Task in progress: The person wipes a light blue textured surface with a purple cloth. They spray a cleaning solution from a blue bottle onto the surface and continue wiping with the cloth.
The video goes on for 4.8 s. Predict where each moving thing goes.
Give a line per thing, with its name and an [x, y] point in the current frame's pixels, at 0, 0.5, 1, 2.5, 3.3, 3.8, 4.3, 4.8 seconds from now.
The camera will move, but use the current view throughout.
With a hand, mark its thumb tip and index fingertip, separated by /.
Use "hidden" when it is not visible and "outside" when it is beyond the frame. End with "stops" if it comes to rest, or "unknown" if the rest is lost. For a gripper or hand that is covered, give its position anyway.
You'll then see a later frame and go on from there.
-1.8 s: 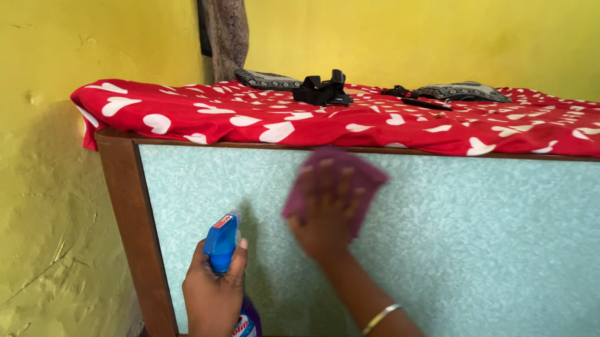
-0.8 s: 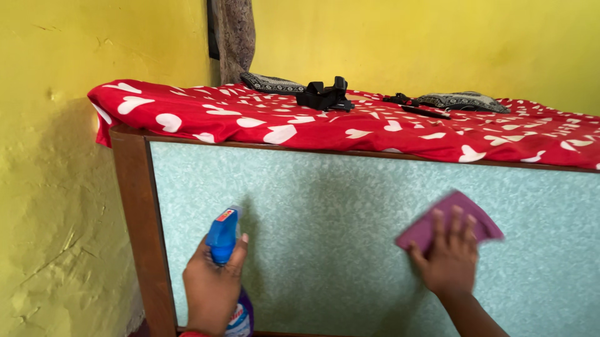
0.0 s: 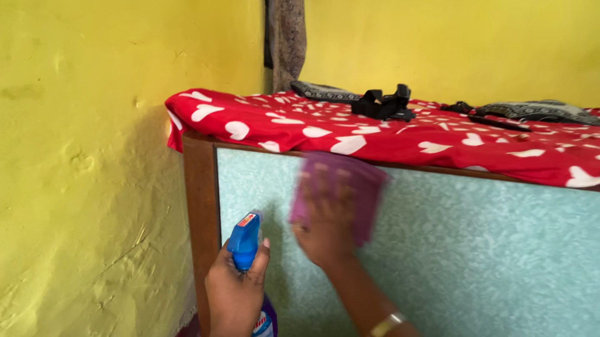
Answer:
purple cloth: [339, 198] [285, 188] [531, 218] [484, 240] [419, 256] [298, 286] [424, 277] [527, 306]
spray bottle with blue head: [253, 279] [245, 283] [276, 295] [299, 289] [298, 289] [269, 295] [306, 306] [299, 314]
left hand: [265, 242]/[252, 241] [258, 250]/[245, 251] [289, 255]/[279, 260] [313, 255]/[301, 251] [314, 259]/[300, 255] [286, 261]/[270, 260] [323, 273]/[311, 271] [317, 279]/[315, 278]
right hand: [297, 224]/[307, 176] [260, 225]/[251, 181] [464, 239]/[512, 196] [442, 267]/[460, 223] [375, 270]/[394, 234] [261, 301]/[257, 282] [416, 311]/[394, 271] [492, 336]/[485, 290]

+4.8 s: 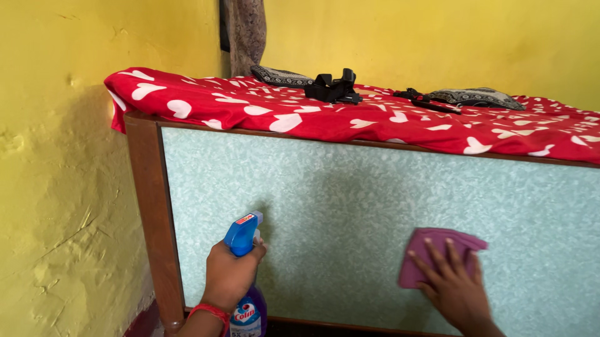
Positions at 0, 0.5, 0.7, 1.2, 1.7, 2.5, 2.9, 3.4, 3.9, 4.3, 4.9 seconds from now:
purple cloth: [441, 257] [304, 256] [275, 262] [345, 274] [453, 290] [407, 282] [310, 271] [398, 286] [434, 274] [315, 268] [437, 275]
spray bottle with blue head: [245, 278] [216, 279] [222, 278] [266, 285] [343, 288] [256, 278] [220, 273] [278, 272] [297, 273] [268, 270] [267, 269]
left hand: [262, 247]/[261, 246] [236, 249]/[235, 247] [242, 251]/[242, 247] [294, 258]/[284, 258] [369, 274]/[356, 282] [280, 251]/[269, 261] [249, 251]/[235, 259] [300, 245]/[287, 251] [318, 245]/[308, 255] [289, 243]/[278, 250] [287, 236]/[278, 242]
right hand: [415, 285]/[409, 247] [300, 273]/[275, 256] [253, 287]/[238, 270] [349, 298]/[322, 278] [454, 310]/[432, 290] [395, 304]/[382, 280] [295, 296]/[284, 279] [395, 306]/[380, 286] [417, 295]/[412, 264] [287, 295]/[281, 283] [423, 283]/[443, 259]

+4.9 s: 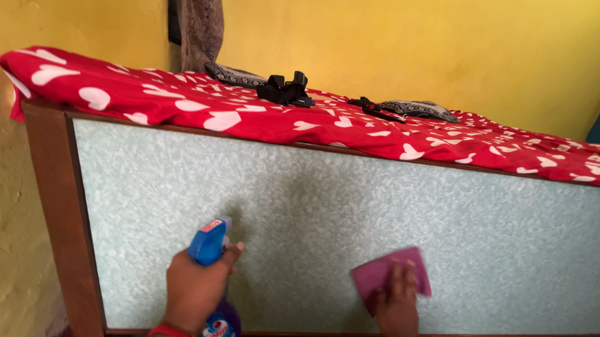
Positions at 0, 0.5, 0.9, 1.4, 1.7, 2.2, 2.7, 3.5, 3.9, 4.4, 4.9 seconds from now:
purple cloth: [392, 278] [422, 231] [257, 246] [355, 254] [424, 266] [269, 276] [327, 306] [302, 313] [232, 323] [343, 324] [397, 316]
spray bottle with blue head: [215, 283] [203, 294] [187, 297] [209, 294] [225, 300] [200, 303] [219, 305] [176, 309] [158, 312] [188, 306] [196, 306]
left hand: [238, 246]/[229, 254] [228, 254]/[220, 266] [212, 253]/[203, 262] [231, 254]/[222, 262] [248, 260]/[241, 265] [226, 265]/[218, 273] [243, 264]/[235, 272] [203, 266]/[193, 275] [186, 269]/[176, 280] [214, 265]/[205, 272] [220, 267]/[212, 273]
right hand: [379, 287]/[398, 262] [394, 228]/[395, 221] [238, 272]/[226, 263] [329, 265]/[336, 251] [404, 263]/[427, 249] [250, 294]/[247, 275] [325, 323]/[310, 301] [296, 326]/[281, 303] outside/[209, 316] outside/[330, 319] [381, 329]/[381, 305]

